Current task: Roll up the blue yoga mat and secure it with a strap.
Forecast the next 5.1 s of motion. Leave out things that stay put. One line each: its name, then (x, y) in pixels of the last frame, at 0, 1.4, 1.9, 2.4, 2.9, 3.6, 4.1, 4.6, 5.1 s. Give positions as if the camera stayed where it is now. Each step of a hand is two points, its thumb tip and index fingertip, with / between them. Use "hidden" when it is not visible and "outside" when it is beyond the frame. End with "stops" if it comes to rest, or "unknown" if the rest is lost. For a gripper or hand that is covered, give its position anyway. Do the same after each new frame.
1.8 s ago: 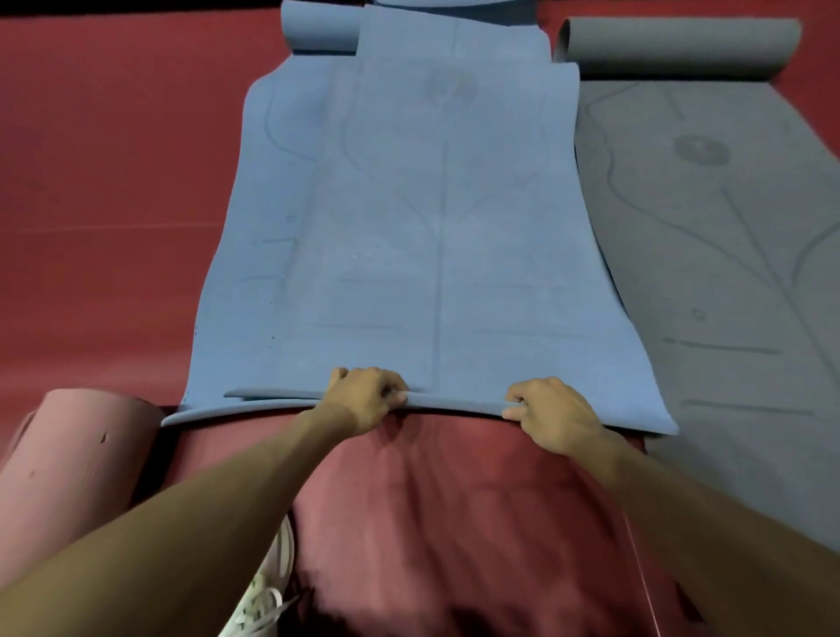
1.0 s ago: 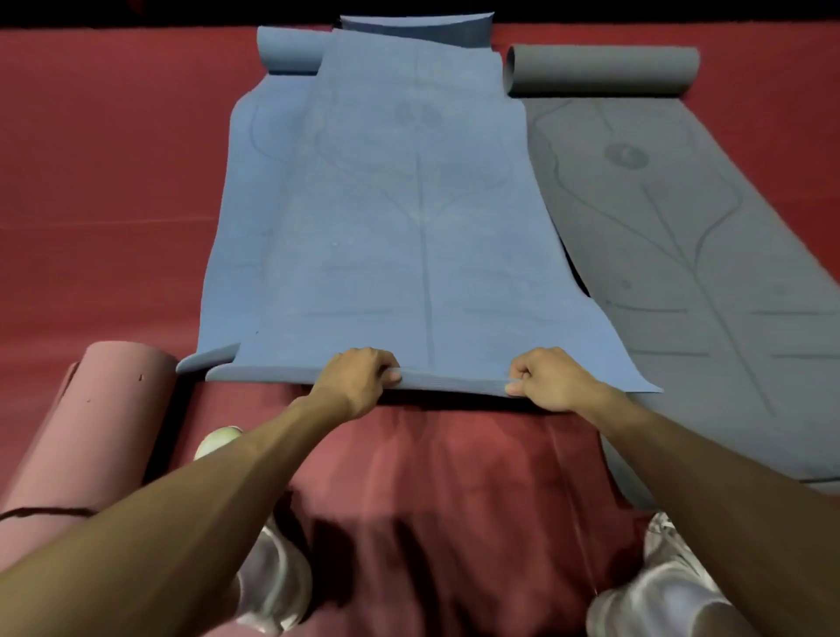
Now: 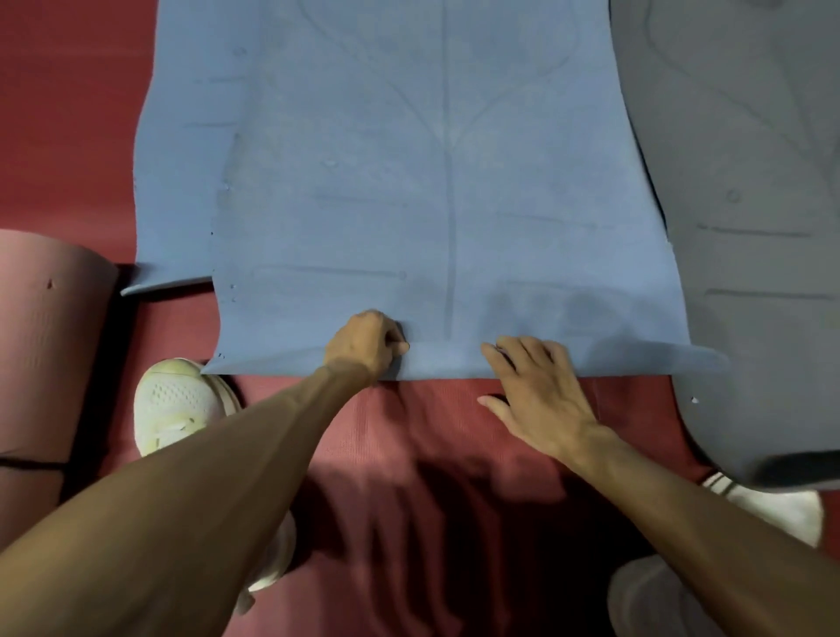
blue yoga mat: (448, 177) (448, 194) (445, 213) (445, 211) (446, 204) (447, 193) (447, 148) (446, 175) (445, 175)
left hand: (400, 346)/(398, 345) (398, 385)/(403, 387) (397, 376)/(392, 366) (407, 406)/(406, 375) (407, 362)/(416, 339) (409, 357)/(396, 335) (380, 384)/(387, 333) (399, 360)/(409, 332) (404, 323)/(392, 313)
right hand: (490, 401)/(494, 355) (481, 389)/(483, 382) (478, 388)/(501, 380) (474, 378)/(495, 375) (495, 388)/(497, 366) (483, 342)/(481, 336) (493, 341)/(493, 332) (481, 351)/(482, 339) (490, 358)/(484, 326)

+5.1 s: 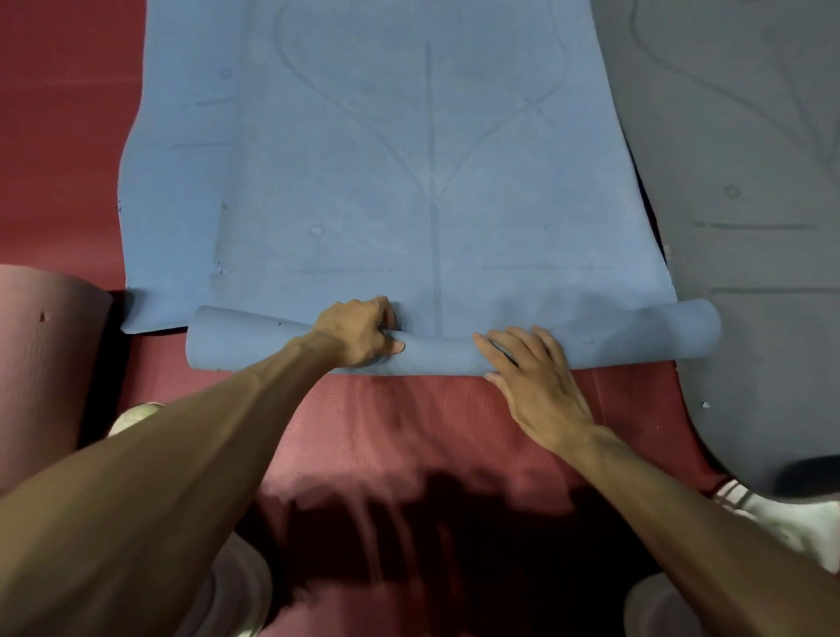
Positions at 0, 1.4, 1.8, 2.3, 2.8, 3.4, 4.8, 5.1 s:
blue yoga mat: (433, 187) (432, 178) (432, 163) (424, 165) (424, 215) (423, 214) (424, 176) (424, 175)
left hand: (399, 338)/(387, 328) (398, 306)/(401, 306) (403, 303)/(395, 283) (375, 359)/(379, 316) (377, 429)/(391, 378) (372, 393)/(365, 373) (379, 296)/(395, 293) (382, 286)/(382, 286)
right hand: (489, 371)/(481, 337) (466, 355)/(486, 302) (460, 328)/(488, 288) (448, 356)/(473, 325) (448, 420)/(463, 382) (442, 429)/(463, 372) (462, 365)/(478, 311) (438, 361)/(474, 303)

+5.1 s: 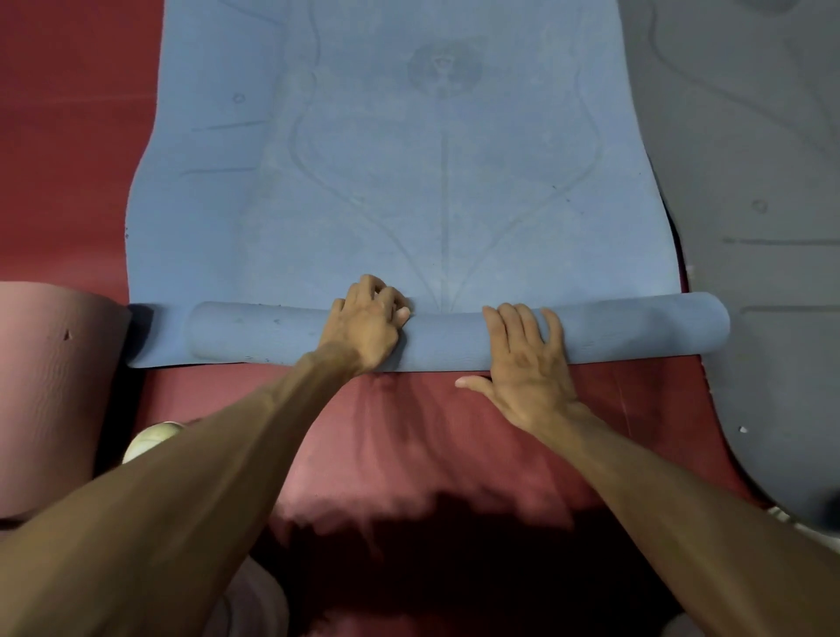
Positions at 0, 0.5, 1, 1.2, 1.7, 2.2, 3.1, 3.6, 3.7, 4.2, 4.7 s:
blue yoga mat: (445, 190) (449, 178) (445, 164) (443, 152) (446, 139) (447, 163) (444, 198) (446, 174) (447, 172) (446, 163) (446, 140)
left hand: (401, 303)/(400, 302) (410, 324)/(395, 287) (410, 283)/(406, 267) (417, 266)/(403, 259) (408, 250)/(398, 251) (406, 346)/(390, 325) (424, 340)/(411, 315) (409, 273)/(400, 274) (400, 269)/(395, 282) (408, 314)/(391, 291) (410, 251)/(406, 248)
right hand: (458, 380)/(495, 320) (456, 332)/(478, 280) (460, 334)/(477, 266) (471, 339)/(482, 250) (462, 316)/(480, 251) (470, 389)/(489, 347) (481, 441)/(492, 346) (448, 367)/(476, 288) (449, 384)/(474, 291) (456, 344)/(465, 279) (483, 328)/(493, 251)

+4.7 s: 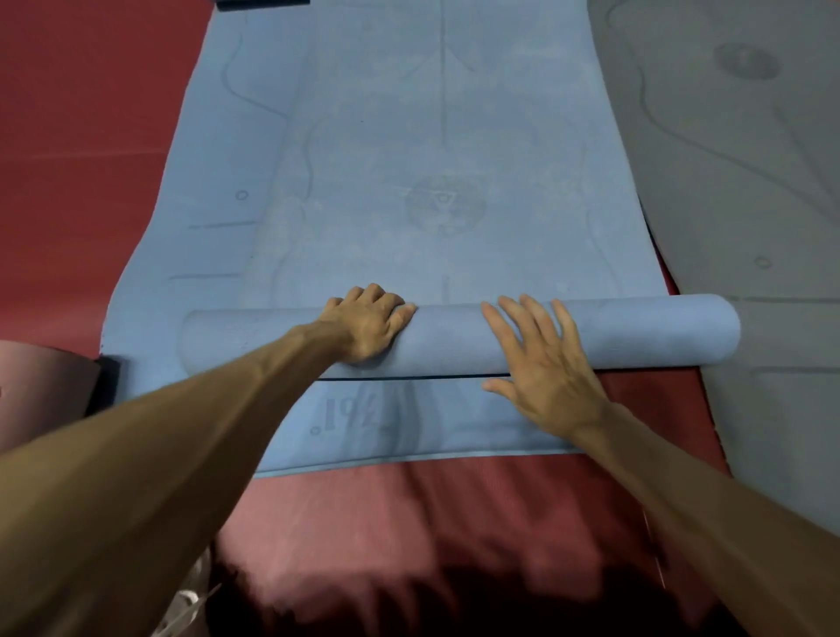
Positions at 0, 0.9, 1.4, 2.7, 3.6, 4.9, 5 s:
blue yoga mat: (445, 200) (448, 196) (446, 245) (448, 221) (456, 237) (457, 214) (455, 215)
left hand: (408, 307)/(404, 302) (420, 386)/(400, 327) (426, 448)/(400, 405) (405, 316)/(400, 329) (434, 461)/(424, 399) (406, 320)/(403, 337) (403, 315)/(397, 332)
right hand: (484, 387)/(493, 308) (529, 398)/(498, 329) (535, 473)/(498, 391) (486, 419)/(491, 319) (519, 495)/(508, 410) (509, 456)/(512, 343) (512, 442)/(511, 341)

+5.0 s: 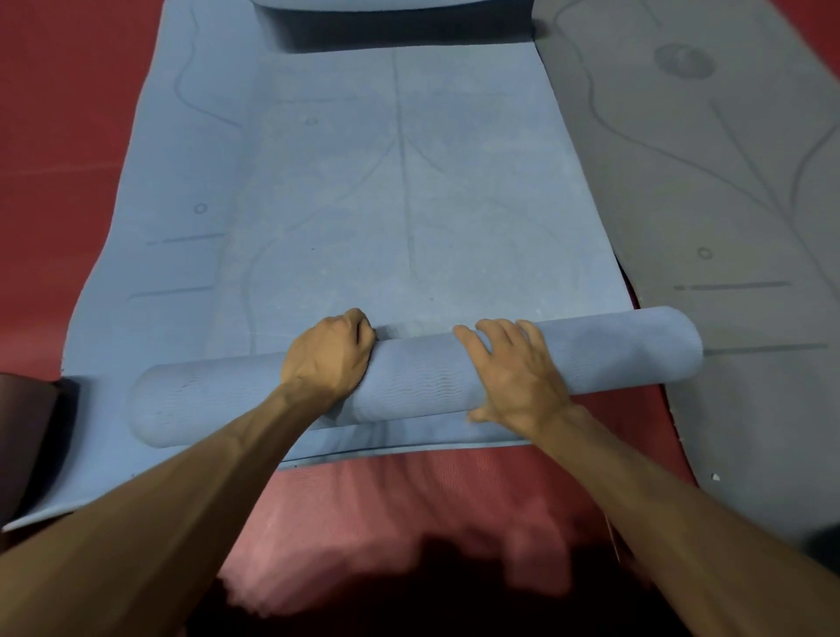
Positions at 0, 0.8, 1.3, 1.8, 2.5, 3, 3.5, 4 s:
blue yoga mat: (407, 221) (405, 244) (404, 235) (408, 215) (406, 214) (404, 259) (409, 240) (407, 229)
left hand: (363, 319)/(359, 336) (386, 435)/(365, 391) (388, 377)/(380, 347) (383, 331)/(368, 314) (385, 350)/(370, 325) (393, 440)/(369, 396) (386, 369)/(374, 359) (373, 325)/(361, 351)
right hand: (474, 433)/(468, 338) (481, 465)/(467, 400) (447, 428)/(461, 352) (478, 434)/(463, 337) (478, 390)/(465, 329) (466, 478)/(457, 383) (489, 453)/(499, 349) (489, 410)/(482, 319)

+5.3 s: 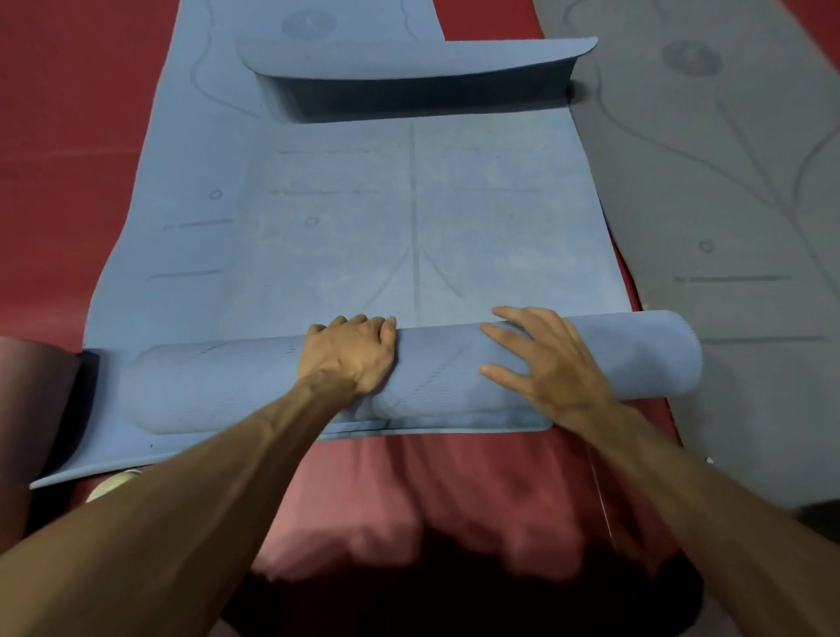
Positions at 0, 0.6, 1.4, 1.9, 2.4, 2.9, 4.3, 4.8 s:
blue yoga mat: (415, 236) (415, 226) (421, 273) (421, 259) (420, 242) (421, 240) (420, 276) (417, 274)
left hand: (388, 317)/(382, 336) (387, 291)/(376, 319) (415, 403)/(390, 350) (413, 349)/(391, 339) (408, 296)/(388, 314) (392, 316)/(382, 299) (389, 301)/(375, 325) (368, 347)/(363, 313)
right hand: (481, 364)/(485, 322) (474, 403)/(472, 302) (491, 441)/(475, 364) (461, 402)/(490, 319) (467, 395)/(484, 285) (492, 378)/(482, 290) (437, 408)/(439, 294) (442, 398)/(443, 319)

